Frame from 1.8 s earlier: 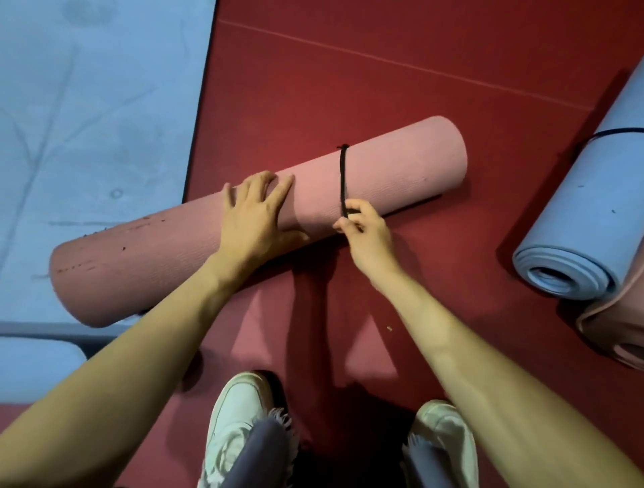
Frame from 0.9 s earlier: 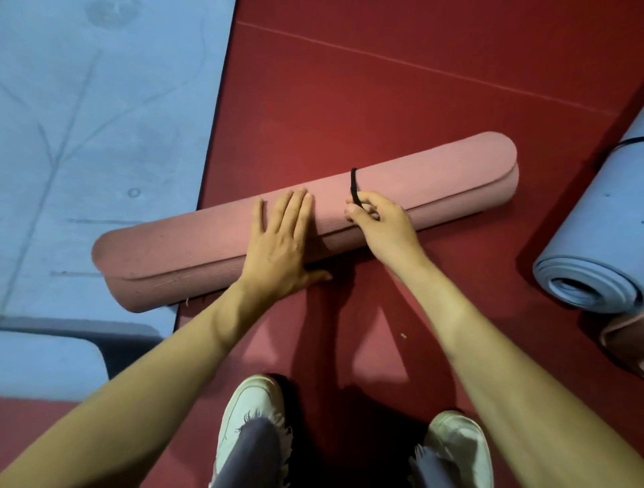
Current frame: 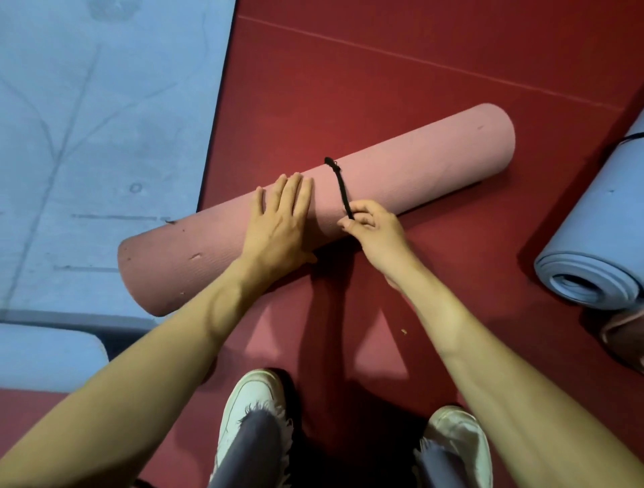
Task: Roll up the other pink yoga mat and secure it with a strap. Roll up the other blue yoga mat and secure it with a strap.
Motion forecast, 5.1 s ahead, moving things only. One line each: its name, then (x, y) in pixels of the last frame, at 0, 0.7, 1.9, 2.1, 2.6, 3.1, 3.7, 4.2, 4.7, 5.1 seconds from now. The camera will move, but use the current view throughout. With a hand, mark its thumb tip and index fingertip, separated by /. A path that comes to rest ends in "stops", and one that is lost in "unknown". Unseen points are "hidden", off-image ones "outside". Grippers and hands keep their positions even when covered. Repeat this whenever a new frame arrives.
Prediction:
rolled pink yoga mat: (322, 204) (319, 193) (396, 167) (406, 169) (469, 170) (566, 150) (580, 125) (592, 115) (540, 129) (540, 129)
black knotted elastic strap: (341, 186) (327, 189) (405, 136) (418, 138) (478, 140) (576, 116) (584, 86) (585, 83) (550, 86) (550, 86)
left hand: (317, 258)/(303, 178) (305, 208)/(307, 197) (378, 253)/(355, 202) (400, 283)/(374, 208) (452, 284)/(434, 216) (490, 277)/(474, 229) (504, 229)/(494, 204) (436, 233)/(440, 207) (216, 272)/(207, 254) (116, 338)/(117, 326)
right hand: (339, 221)/(341, 211) (348, 228)/(345, 222) (381, 231)/(409, 200) (392, 240)/(424, 209) (451, 251)/(483, 225) (515, 259)/(534, 222) (527, 242)/(553, 201) (497, 238)/(519, 200) (262, 268)/(262, 234) (176, 295)/(182, 275)

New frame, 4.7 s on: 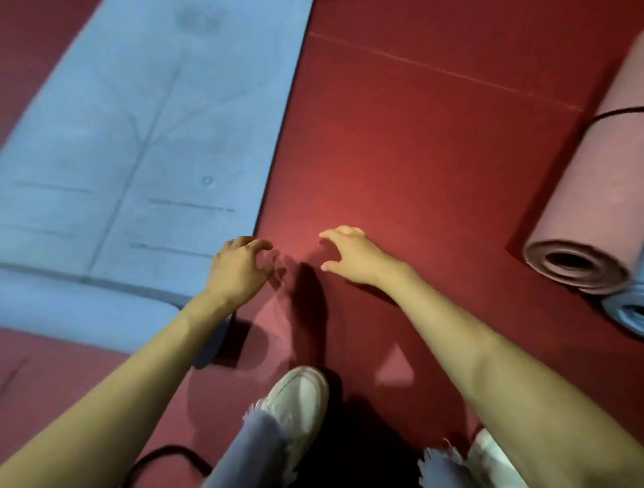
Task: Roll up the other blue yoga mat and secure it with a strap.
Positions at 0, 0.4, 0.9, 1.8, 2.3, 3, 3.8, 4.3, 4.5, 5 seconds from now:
blue yoga mat with line markings: (166, 101) (166, 101) (123, 149) (220, 126) (267, 118) (263, 119) (271, 165) (274, 171) (271, 173) (259, 180)
left hand: (279, 263)/(269, 247) (197, 311)/(193, 302) (180, 313)/(173, 294) (365, 263)/(374, 233) (454, 220)/(446, 199) (279, 290)/(266, 265) (295, 343)/(295, 335) (298, 355)/(295, 342) (291, 354)/(287, 342) (268, 366)/(265, 345)
right hand: (322, 264)/(322, 233) (238, 282)/(243, 264) (234, 283)/(235, 268) (384, 204)/(373, 186) (485, 193)/(471, 186) (382, 264)/(380, 228) (364, 327)/(357, 310) (362, 330)/(359, 318) (354, 337)/(357, 324) (329, 349)/(331, 336)

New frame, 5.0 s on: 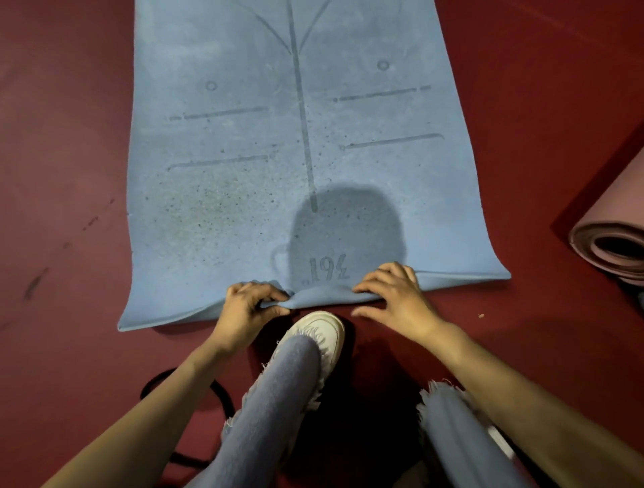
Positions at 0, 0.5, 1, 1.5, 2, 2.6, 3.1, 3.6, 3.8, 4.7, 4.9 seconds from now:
blue yoga mat with line markings: (303, 111) (302, 114) (301, 114) (300, 112) (299, 109) (300, 100) (300, 102) (299, 103) (299, 98) (295, 77) (292, 75)
left hand: (291, 307)/(288, 287) (284, 292)/(282, 289) (283, 277)/(284, 279) (284, 282)/(277, 268) (282, 260)/(274, 258) (275, 259)/(268, 254) (270, 246)/(259, 246) (265, 255)/(260, 238) (264, 250)/(257, 238) (260, 241)/(252, 235) (256, 232)/(248, 228)
right hand: (353, 301)/(355, 289) (356, 274)/(356, 263) (360, 271)/(366, 272) (362, 269)/(365, 259) (366, 257)/(374, 256) (366, 240)/(372, 228) (371, 248)/(373, 228) (378, 246)/(376, 226) (377, 237)/(375, 220) (375, 217)/(377, 196) (379, 221)/(382, 207)

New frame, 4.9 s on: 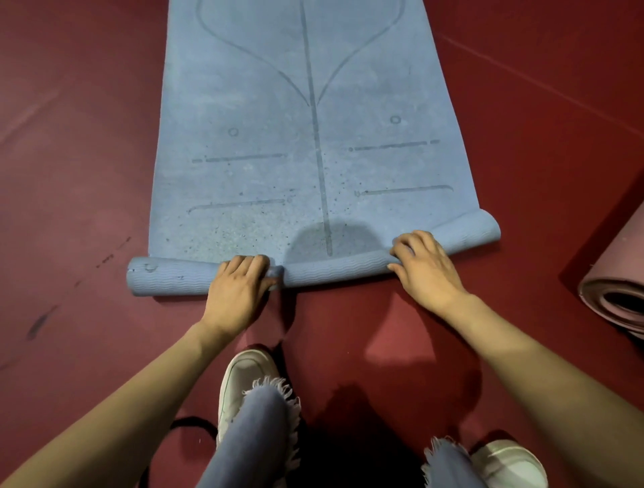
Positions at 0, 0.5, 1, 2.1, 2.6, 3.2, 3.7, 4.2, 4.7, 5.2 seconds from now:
blue yoga mat with line markings: (316, 131) (313, 128) (314, 130) (313, 118) (311, 122) (318, 139) (324, 176) (322, 173) (322, 169) (321, 162)
left hand: (274, 276)/(265, 271) (267, 283)/(264, 269) (264, 264)/(256, 256) (258, 248)/(249, 240) (255, 252)/(247, 236) (265, 277)/(252, 261) (260, 316)/(247, 290) (255, 300)/(244, 285) (252, 291)/(241, 291) (264, 279)/(245, 267)
right hand: (393, 267)/(396, 253) (390, 262)/(393, 251) (388, 252)/(387, 233) (391, 244)/(388, 219) (395, 243)/(392, 220) (398, 270)/(397, 244) (400, 294)/(397, 274) (397, 282)/(395, 271) (396, 276)/(387, 265) (381, 262)/(384, 248)

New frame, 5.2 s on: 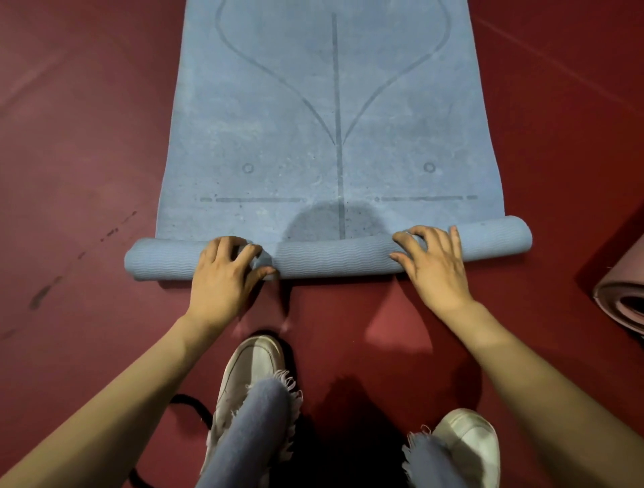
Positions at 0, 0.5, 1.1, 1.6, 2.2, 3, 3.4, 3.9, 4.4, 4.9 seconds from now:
blue yoga mat with line markings: (339, 144) (339, 140) (339, 137) (338, 131) (338, 125) (338, 122) (344, 157) (344, 153) (344, 148) (343, 141)
left hand: (274, 263)/(254, 249) (270, 247)/(250, 238) (276, 247)/(256, 231) (273, 233)/(256, 220) (265, 239)/(254, 213) (272, 233)/(260, 207) (276, 289)/(261, 262) (266, 261)/(253, 238) (261, 242)/(250, 231) (270, 243)/(249, 220)
right hand: (394, 252)/(397, 238) (392, 252)/(402, 226) (392, 233)/(401, 216) (393, 236)/(404, 218) (393, 217)/(396, 209) (384, 227)/(383, 192) (393, 283)/(394, 249) (399, 256)/(403, 225) (399, 236)/(396, 221) (389, 227)/(394, 212)

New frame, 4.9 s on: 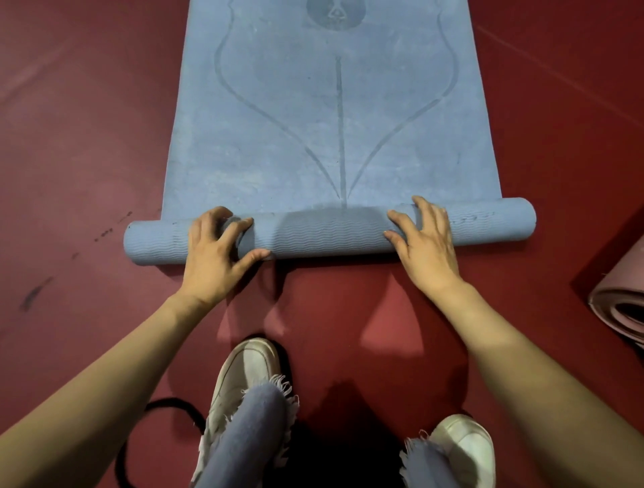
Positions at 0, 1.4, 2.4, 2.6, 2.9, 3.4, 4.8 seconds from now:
blue yoga mat with line markings: (341, 144) (340, 128) (346, 152) (346, 170) (347, 165) (346, 156) (346, 139)
left hand: (267, 246)/(246, 221) (268, 228)/(245, 194) (279, 269)/(257, 241) (273, 293)/(253, 262) (275, 274)/(252, 249) (267, 248)/(251, 236) (275, 226)/(251, 205)
right hand: (387, 230)/(392, 216) (375, 229)/(386, 186) (392, 264)/(396, 226) (391, 289)/(396, 248) (389, 269)/(399, 236) (390, 242)/(402, 223) (402, 220)/(403, 198)

